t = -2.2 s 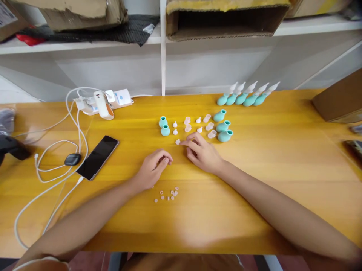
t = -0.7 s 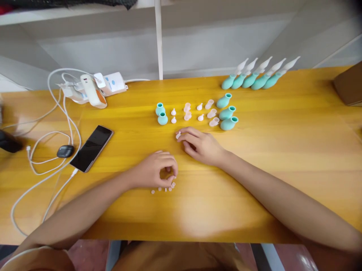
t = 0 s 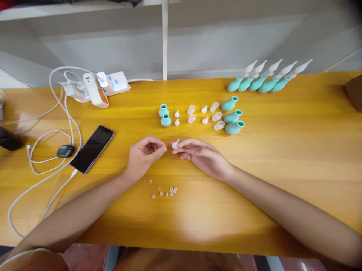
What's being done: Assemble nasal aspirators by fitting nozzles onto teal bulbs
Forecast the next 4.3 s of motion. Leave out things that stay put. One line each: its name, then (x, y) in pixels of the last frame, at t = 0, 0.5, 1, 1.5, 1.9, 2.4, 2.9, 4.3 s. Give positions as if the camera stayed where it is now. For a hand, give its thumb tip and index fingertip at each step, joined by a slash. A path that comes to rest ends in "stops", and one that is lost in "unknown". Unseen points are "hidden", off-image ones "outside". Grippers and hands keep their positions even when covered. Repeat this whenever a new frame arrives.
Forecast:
white pointed nozzle tip: (175, 145) (172, 148) (172, 150) (174, 152) (174, 151) (173, 153) (178, 146) (178, 144)
left hand: (167, 148)/(163, 147) (172, 154)/(167, 152) (175, 157)/(166, 153) (175, 158)/(168, 153) (176, 159)/(170, 152) (174, 160)/(175, 149) (161, 139)/(166, 127) (155, 145)/(161, 141)
right hand: (189, 152)/(180, 148) (188, 156)/(177, 152) (188, 158)/(177, 154) (187, 159)/(179, 157) (188, 158)/(180, 157) (187, 160)/(177, 158) (186, 153)/(180, 152) (197, 139)/(188, 138)

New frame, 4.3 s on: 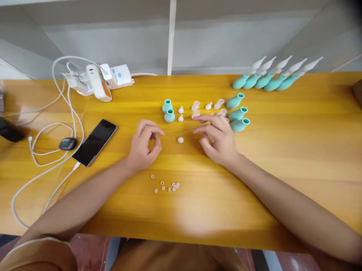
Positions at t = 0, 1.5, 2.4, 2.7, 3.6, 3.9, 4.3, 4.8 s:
clear plastic connector tube: (196, 114) hidden (184, 157) (184, 158) (185, 155) (185, 155) (184, 154) (177, 154)
small translucent valve ring: (178, 184) (175, 165) (177, 160) (177, 159) (181, 156) (181, 157) (182, 156) (178, 152)
left hand: (159, 140)/(165, 136) (177, 170)/(176, 165) (181, 167)/(172, 162) (180, 166)/(172, 161) (182, 163)/(177, 159) (182, 163)/(178, 160) (181, 162)/(175, 158) (172, 159)/(178, 151)
right hand: (201, 136)/(191, 134) (189, 158)/(183, 158) (183, 166)/(184, 156) (184, 167)/(185, 156) (183, 164)/(183, 151) (183, 164)/(182, 152) (184, 162)/(183, 150) (196, 141)/(192, 140)

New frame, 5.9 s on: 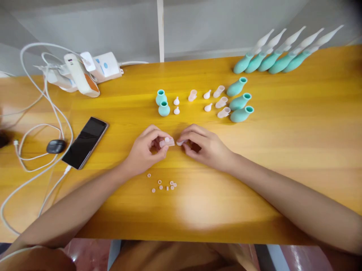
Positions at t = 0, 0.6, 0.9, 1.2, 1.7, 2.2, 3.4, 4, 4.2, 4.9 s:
clear plastic connector tube: (167, 142) (171, 146) (170, 147) (170, 147) stops
small translucent valve ring: (167, 139) (172, 143) (171, 144) (170, 144) (170, 145) (171, 145) (171, 145) (170, 145) (170, 144) (171, 147)
left hand: (167, 146)/(171, 141) (171, 151)/(173, 146) (170, 150)/(172, 145) (172, 152)/(171, 147) (174, 154)/(172, 147) (174, 154)/(171, 148) (175, 153)/(171, 148) (174, 154)/(168, 149) (174, 154)/(167, 150) (175, 157)/(169, 152)
right hand: (185, 145)/(178, 145) (184, 147)/(184, 144) (183, 150)/(182, 146) (184, 149)/(181, 147) (185, 151)/(181, 149) (185, 150)/(182, 148) (186, 150)/(181, 148) stops

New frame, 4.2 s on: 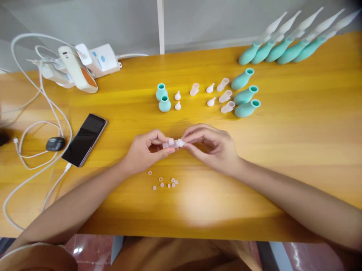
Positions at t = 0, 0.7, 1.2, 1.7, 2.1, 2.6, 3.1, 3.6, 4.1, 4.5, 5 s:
white pointed nozzle tip: (180, 143) (180, 145) (181, 146) (179, 144) (177, 137) (183, 140) (179, 139) (193, 129) (189, 140) (187, 144) (188, 145)
clear plastic connector tube: (170, 144) (171, 146) (171, 148) (170, 145) (165, 138) (173, 140) (169, 140) (182, 127) (179, 141) (177, 145) (179, 146)
teal rubber bulb: (165, 104) (165, 104) (165, 104) (165, 104) (165, 104) (165, 104) (164, 102) (153, 127) (158, 145) (159, 147) (161, 148)
small translucent valve ring: (171, 141) (172, 144) (173, 145) (172, 143) (167, 136) (174, 137) (171, 136) (185, 123) (180, 136) (178, 141) (181, 144)
left hand: (175, 151)/(168, 147) (176, 154)/(169, 149) (177, 157)/(167, 150) (176, 152)/(168, 147) (170, 143)/(166, 138) (164, 132)/(166, 117) (165, 127)/(169, 104) (156, 127)/(147, 122) (167, 148)/(166, 140) (168, 150)/(168, 142) (170, 153)/(169, 144)
right hand: (186, 147)/(183, 145) (187, 149)/(182, 147) (187, 149)/(183, 147) (186, 149)/(183, 146) (198, 130)/(192, 139) (184, 139)/(197, 150) (181, 138)/(192, 148) (197, 124)/(206, 141) (192, 136)/(204, 147) (189, 143)/(203, 151) (188, 146)/(205, 151)

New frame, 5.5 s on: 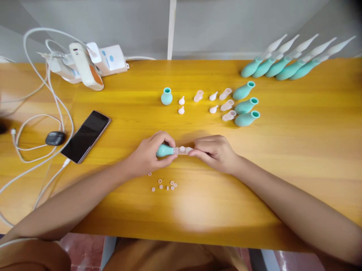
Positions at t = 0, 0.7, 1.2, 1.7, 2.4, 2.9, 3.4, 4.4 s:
left hand: (175, 155)/(172, 148) (177, 157)/(172, 151) (177, 159)/(174, 156) (176, 156)/(173, 148) (177, 157)/(171, 150) (177, 159)/(172, 154) (178, 159)/(172, 154) (178, 161)/(171, 157)
right hand: (188, 153)/(207, 158) (188, 157)/(205, 160) (189, 155)/(206, 159) (190, 143)/(206, 156) (188, 149)/(205, 160) (188, 152)/(207, 160) (188, 153)/(205, 160) (186, 157)/(203, 163)

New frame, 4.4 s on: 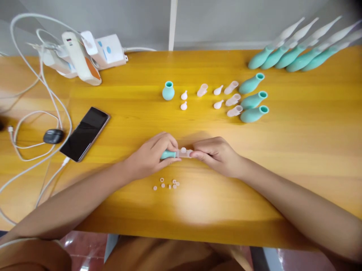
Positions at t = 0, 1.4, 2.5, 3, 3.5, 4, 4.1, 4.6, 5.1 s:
white pointed nozzle tip: (189, 153) (200, 143) (271, 30) stops
clear plastic connector tube: (182, 153) (190, 146) (262, 41) (260, 44) stops
teal rubber bulb: (167, 154) (174, 149) (250, 56) (246, 60) stops
small translucent valve ring: (183, 150) (190, 145) hidden hidden hidden hidden hidden hidden hidden
white pointed nozzle tip: (218, 105) (218, 105) (218, 105) (218, 105) (218, 105) (215, 105) (213, 108) (201, 124) (188, 140)
left hand: (180, 159)/(174, 155) (175, 153)/(176, 142) (173, 151)/(178, 145) (173, 150)/(178, 147) (175, 150)/(177, 148) (176, 149)/(178, 149) (176, 151)/(178, 152) (170, 184)/(174, 185) (174, 177)/(174, 178)
right hand: (189, 156)/(207, 161) (204, 134)/(211, 150) (273, 20)/(316, 27) (311, 3)/(323, 27) (220, 91)/(228, 100) (213, 95)/(223, 100) (213, 96)/(221, 101) (184, 132)/(195, 138) (185, 133)/(193, 143)

